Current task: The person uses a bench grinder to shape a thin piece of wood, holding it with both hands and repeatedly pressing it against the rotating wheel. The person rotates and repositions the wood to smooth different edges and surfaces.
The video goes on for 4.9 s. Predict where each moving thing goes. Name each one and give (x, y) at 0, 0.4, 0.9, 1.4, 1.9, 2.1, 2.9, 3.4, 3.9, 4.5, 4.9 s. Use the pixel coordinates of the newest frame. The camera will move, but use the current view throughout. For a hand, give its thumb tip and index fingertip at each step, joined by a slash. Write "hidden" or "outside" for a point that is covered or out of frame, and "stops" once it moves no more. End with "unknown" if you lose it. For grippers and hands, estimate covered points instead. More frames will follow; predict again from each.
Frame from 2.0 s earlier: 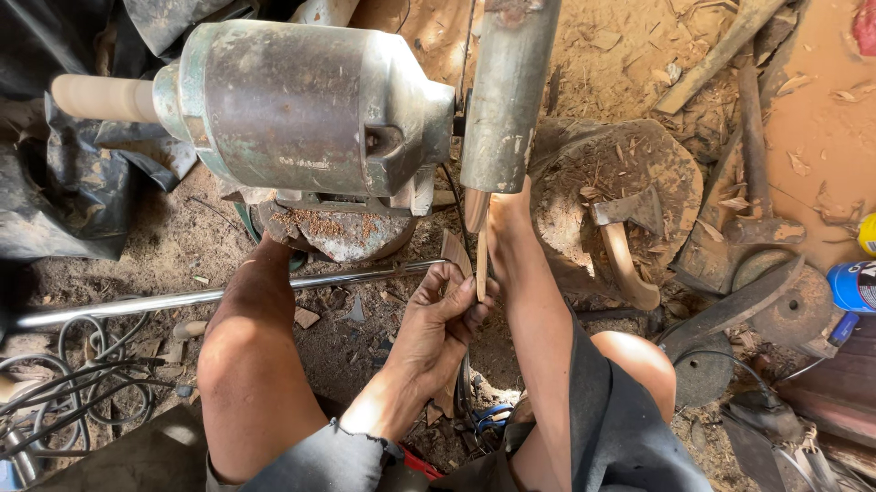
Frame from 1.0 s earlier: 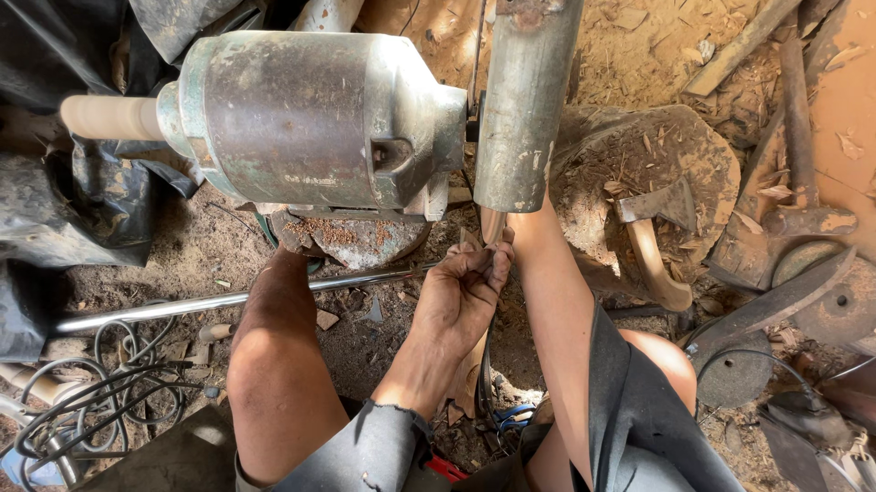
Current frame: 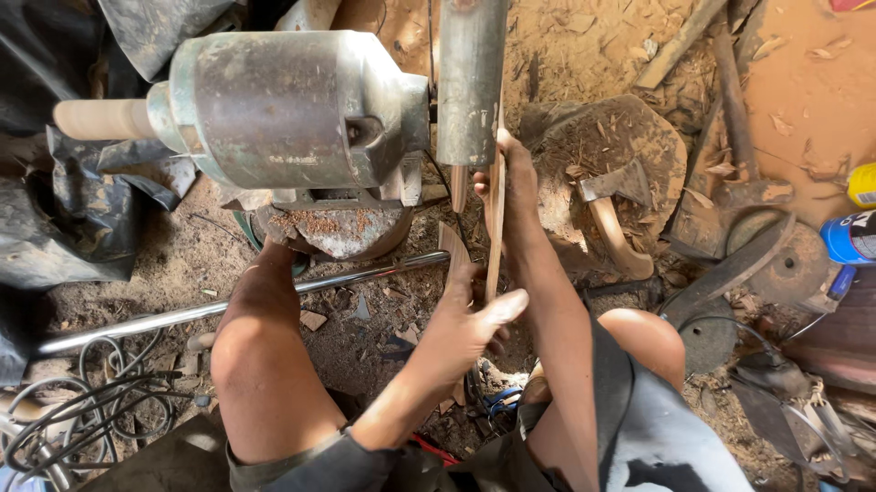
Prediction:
thin wooden board: (497, 205) (492, 207) (473, 213) (471, 225) (475, 215) (475, 218) (466, 236) (468, 276) (470, 234) (473, 229) (508, 200)
left hand: (509, 294)/(495, 272) (501, 273)/(489, 269) (481, 245)/(463, 238) (481, 301)/(463, 283) (480, 281)/(466, 264) (479, 260)/(466, 244) (479, 316)/(459, 296) (479, 380)/(472, 365) (478, 301)/(466, 287) (479, 252)/(468, 238) (517, 322)/(465, 282)
right hand: (513, 137)/(492, 140) (510, 144)/(485, 146) (477, 134)/(469, 132) (467, 171)/(460, 193) (470, 160)/(462, 175) (479, 131)/(471, 121) (476, 169)/(461, 200) (483, 199)/(457, 205) (476, 166)/(466, 193) (497, 133)/(476, 134) (527, 154)/(498, 164)

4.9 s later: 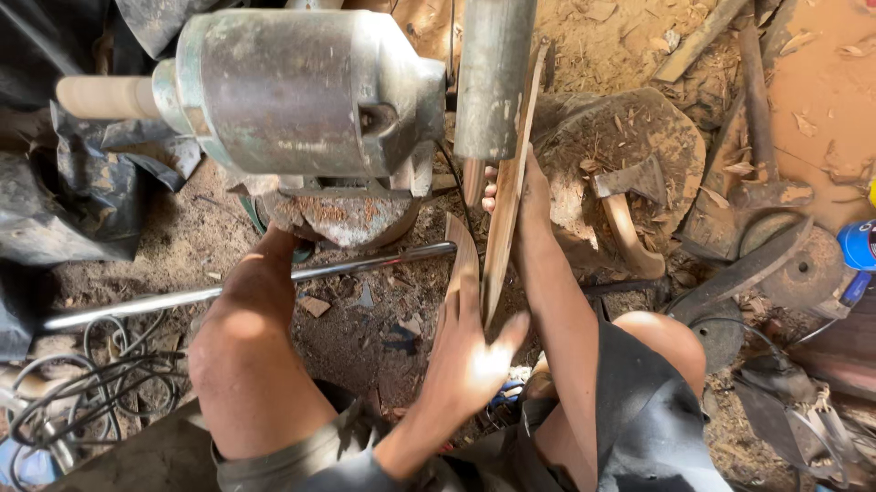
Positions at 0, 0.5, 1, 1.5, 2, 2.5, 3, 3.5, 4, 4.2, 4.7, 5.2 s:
thin wooden board: (511, 191) (477, 200) (471, 223) (473, 275) (465, 307) (467, 346) (470, 334) (475, 293) (477, 253) (479, 245) (470, 277) (465, 321)
left hand: (518, 315)/(466, 274) (492, 251)/(474, 225) (488, 299)/(461, 266) (487, 374)/(480, 328) (476, 450)/(474, 409) (468, 478)/(467, 432) (472, 469)/(469, 414) (487, 416)/(482, 369) (493, 346)/(489, 316) (495, 328)/(491, 303) (483, 398)/(480, 361) (474, 460)/(474, 417)
right hand: (530, 145)/(501, 156) (476, 121)/(470, 118) (472, 157)/(468, 184) (490, 195)/(463, 191) (477, 258)/(472, 227) (475, 267)/(479, 215) (474, 244)/(479, 194) (478, 192)/(477, 163) (488, 174)/(484, 160) (490, 144)/(487, 145) (477, 189)/(473, 176) (473, 239)/(476, 194)

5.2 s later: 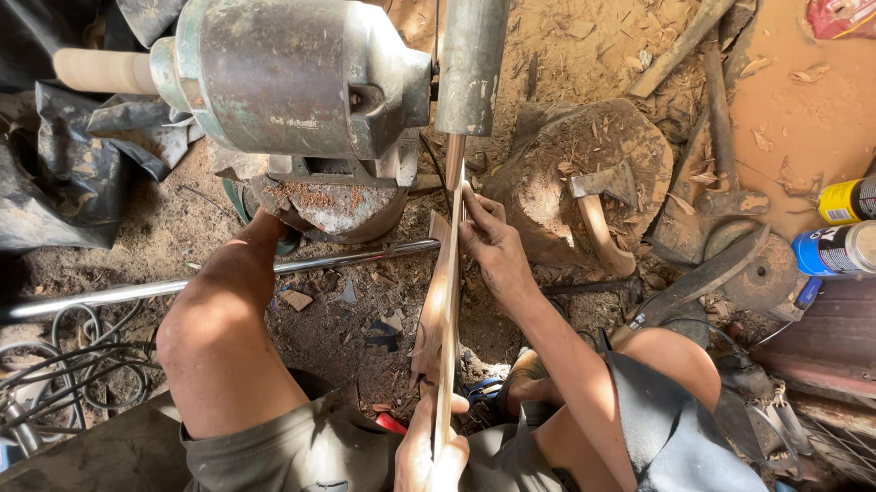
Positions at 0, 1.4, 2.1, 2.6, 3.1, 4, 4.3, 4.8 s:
thin wooden board: (449, 307) (464, 248) (468, 214) (461, 244) (455, 269) (446, 323) (465, 311) (467, 277)
left hand: (454, 444)/(456, 403) (476, 322)/(471, 298) (479, 245)/(478, 228) (472, 290)/(472, 271) (466, 378)/(467, 347) (446, 461)/(452, 420) (470, 453)/(443, 381) (484, 329)/(463, 267)
right hand: (458, 227)/(462, 188) (480, 170)/(478, 152) (483, 102)/(469, 106) (470, 142)/(471, 141) (463, 185)/(461, 162) (463, 241)/(464, 205) (518, 222)/(505, 195) (481, 165)/(478, 147)

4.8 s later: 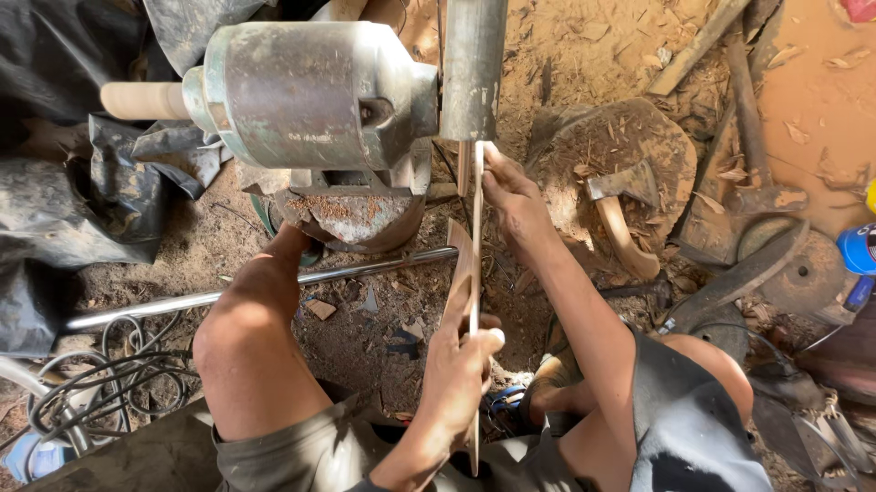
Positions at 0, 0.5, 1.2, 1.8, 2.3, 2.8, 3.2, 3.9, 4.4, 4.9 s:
thin wooden board: (475, 287) (465, 298) (455, 329) (458, 320) (467, 273) (472, 236) (509, 207) (493, 218) (479, 195) (481, 201)
left hand: (491, 341)/(470, 278) (479, 348)/(459, 280) (465, 440)/(452, 355) (474, 392)/(466, 332) (480, 309)/(471, 260) (486, 243)/(483, 232) (468, 312)/(461, 261) (503, 260)/(490, 239) (450, 225)/(448, 225) (441, 213)/(461, 204)
right hand: (485, 175)/(483, 156) (469, 181)/(472, 162) (461, 246)/(464, 206) (464, 213)/(467, 178) (481, 168)/(477, 154) (483, 124)/(479, 129) (507, 185)/(509, 160) (493, 211)/(504, 166) (465, 193)/(471, 204) (466, 194)/(469, 207)

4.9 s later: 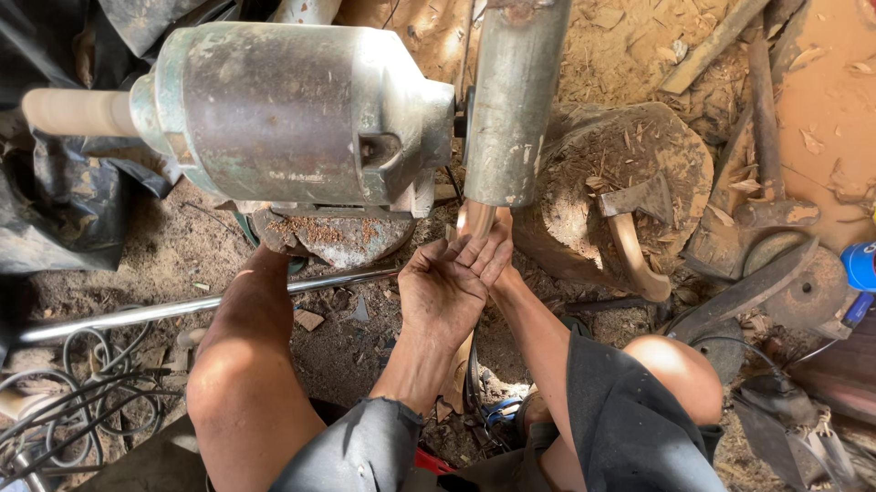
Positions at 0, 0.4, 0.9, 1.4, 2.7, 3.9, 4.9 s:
thin wooden board: (485, 225) (485, 234) (483, 236) (483, 232) (480, 241) (484, 234) (606, 347)
left hand: (442, 244)/(465, 239) (440, 254)/(466, 252) (437, 254)/(464, 252) (438, 241)/(463, 239) (434, 270)/(461, 271) (431, 241)/(462, 241) (524, 418)/(500, 357)
right hand: (466, 210)/(469, 224) (465, 215)/(470, 231) (466, 217)/(470, 234) (469, 213)/(472, 227) (459, 229)/(465, 245) (470, 211)/(475, 226) (603, 347)/(592, 318)

